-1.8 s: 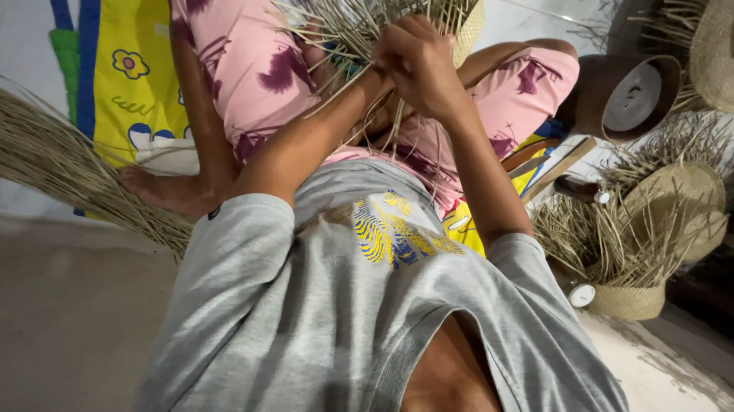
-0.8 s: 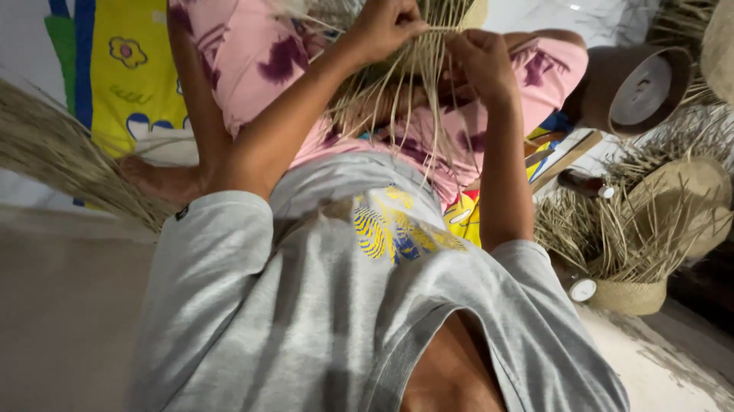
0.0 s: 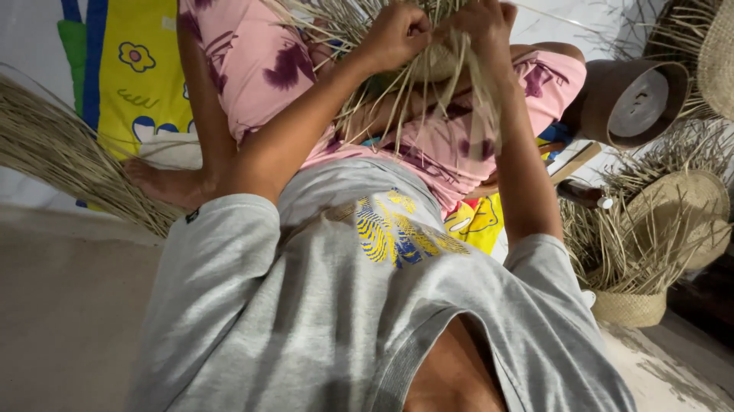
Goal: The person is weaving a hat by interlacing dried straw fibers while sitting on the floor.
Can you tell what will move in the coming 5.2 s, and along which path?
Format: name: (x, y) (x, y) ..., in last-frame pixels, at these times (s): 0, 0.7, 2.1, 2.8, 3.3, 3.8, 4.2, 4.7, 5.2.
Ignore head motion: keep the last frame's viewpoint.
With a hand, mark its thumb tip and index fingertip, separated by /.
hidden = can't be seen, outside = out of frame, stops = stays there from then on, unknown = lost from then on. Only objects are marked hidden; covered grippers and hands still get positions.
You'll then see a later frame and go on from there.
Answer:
left hand: (428, 37)/(422, 40) (432, 32)/(440, 6) (438, 41)/(434, 44) (442, 39)/(437, 46) (440, 43)/(436, 45) (438, 41)/(437, 38) (455, 42)/(437, 44) (443, 46)/(443, 36) (446, 51)/(447, 48)
right hand: (437, 36)/(436, 33) (437, 24)/(452, 34) (440, 36)/(445, 40) (438, 42)/(448, 36) (452, 34)/(457, 50) (450, 53)/(450, 49) (448, 41)/(456, 43) (449, 41)/(464, 43) (457, 35)/(459, 31)

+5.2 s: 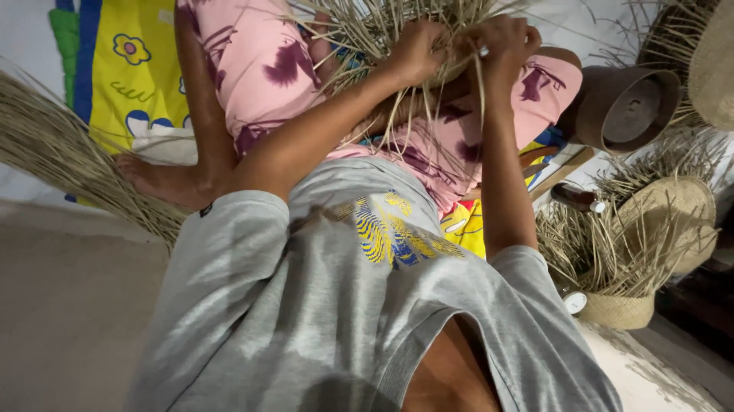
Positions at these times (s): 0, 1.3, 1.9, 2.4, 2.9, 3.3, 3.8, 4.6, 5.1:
left hand: (446, 55)/(448, 52) (448, 48)/(441, 29) (461, 53)/(454, 44) (444, 52)/(449, 32) (429, 44)/(424, 38) (422, 50)/(419, 49) (425, 51)/(423, 55) (427, 43)/(425, 24) (437, 57)/(437, 57)
right hand: (459, 39)/(461, 35) (456, 53)/(453, 45) (388, 86)/(390, 80) (482, 30)/(482, 64) (453, 54)/(448, 66) (467, 49)/(465, 47) (428, 45)/(445, 46) (444, 44)/(441, 47) (438, 48)/(447, 47)

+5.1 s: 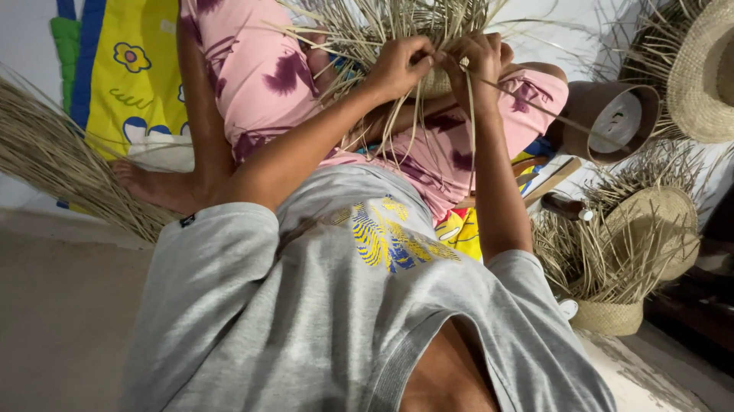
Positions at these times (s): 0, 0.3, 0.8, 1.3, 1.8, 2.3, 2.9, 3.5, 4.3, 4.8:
left hand: (434, 62)/(433, 62) (432, 54)/(430, 58) (435, 54)/(433, 56) (438, 60)/(435, 59) (437, 61)/(437, 59) (446, 59)/(437, 63) (440, 60)/(436, 59) (431, 58)/(430, 65) (439, 62)/(437, 42) (443, 54)/(435, 57)
right hand: (435, 53)/(444, 52) (429, 64)/(434, 58) (439, 61)/(446, 59) (434, 57)/(449, 65) (441, 55)/(454, 60) (439, 51)/(455, 51) (445, 51)/(456, 49) (452, 47)/(457, 48) (456, 62)/(449, 59) (460, 57)/(461, 54)

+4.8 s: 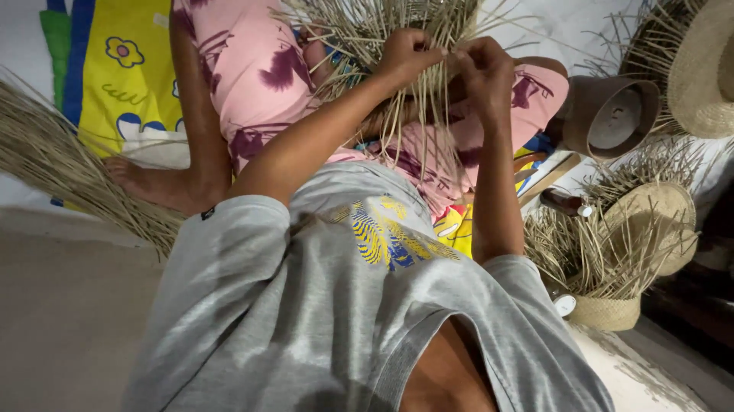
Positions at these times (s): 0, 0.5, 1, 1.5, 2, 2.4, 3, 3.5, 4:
left hand: (442, 55)/(434, 57) (437, 49)/(437, 54) (432, 49)/(441, 46) (433, 48)/(419, 32) (411, 61)/(407, 64) (412, 57)/(409, 62) (425, 63)/(420, 65) (424, 49)/(420, 51) (432, 59)/(428, 60)
right hand: (459, 57)/(460, 54) (379, 77)/(380, 71) (456, 52)/(452, 84) (444, 64)/(442, 82) (441, 67)/(437, 80) (465, 74)/(425, 53) (421, 62)/(428, 67) (428, 53)/(440, 56) (433, 54)/(438, 57)

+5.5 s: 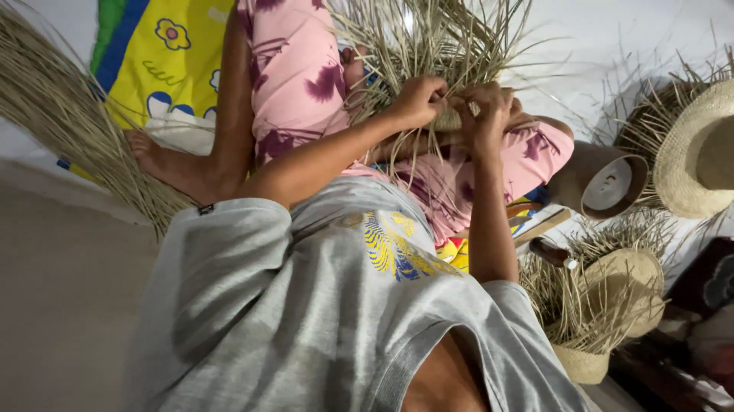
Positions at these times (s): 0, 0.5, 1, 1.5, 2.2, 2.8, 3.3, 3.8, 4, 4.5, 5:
partly woven straw hat with long loose fibers: (436, 78) (443, 63) outside (456, 12) (456, 12) (452, 18) (452, 14) stops
left hand: (441, 104)/(442, 101) (449, 95)/(446, 96) (470, 28)/(465, 32) (457, 60)/(456, 59) (456, 58)/(460, 53) (460, 60)/(466, 52) (461, 65)/(461, 61) (459, 50)/(453, 54) (460, 58)/(449, 40) (469, 53)/(466, 35) (471, 52)/(461, 58)
right hand: (454, 97)/(459, 95) (463, 90)/(466, 93) (497, 30)/(485, 32) (463, 44)/(474, 44) (469, 52)/(470, 53) (468, 54)/(472, 47) (468, 46)/(472, 46) (459, 65)/(467, 67) (459, 75)/(457, 74) (469, 61)/(469, 48) (462, 58)/(462, 59)

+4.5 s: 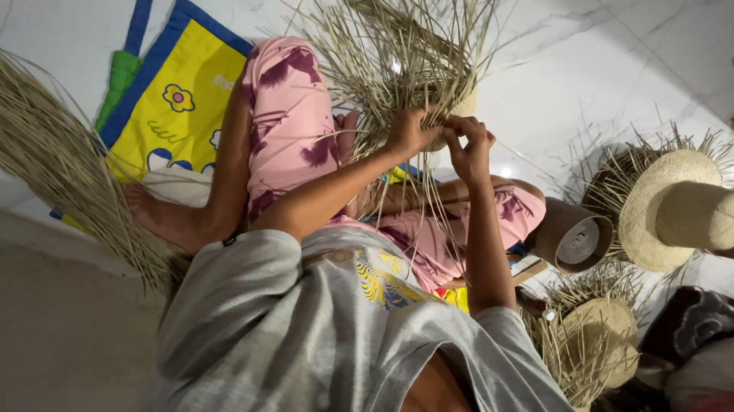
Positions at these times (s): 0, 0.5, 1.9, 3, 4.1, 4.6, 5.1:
partly woven straw hat with long loose fibers: (428, 94) (431, 95) (438, 114) (436, 121) (433, 123) stops
left hand: (444, 126)/(440, 112) (446, 125)/(438, 130) (429, 138)/(426, 131) (419, 135)/(415, 139) (421, 126)/(421, 123) (431, 132)/(428, 137) (434, 136)/(434, 137)
right hand: (444, 132)/(443, 123) (437, 131)/(437, 132) (444, 143)/(433, 155) (439, 145)/(439, 134) (430, 129)/(435, 128) (430, 135)/(436, 135) (431, 137)/(445, 141)

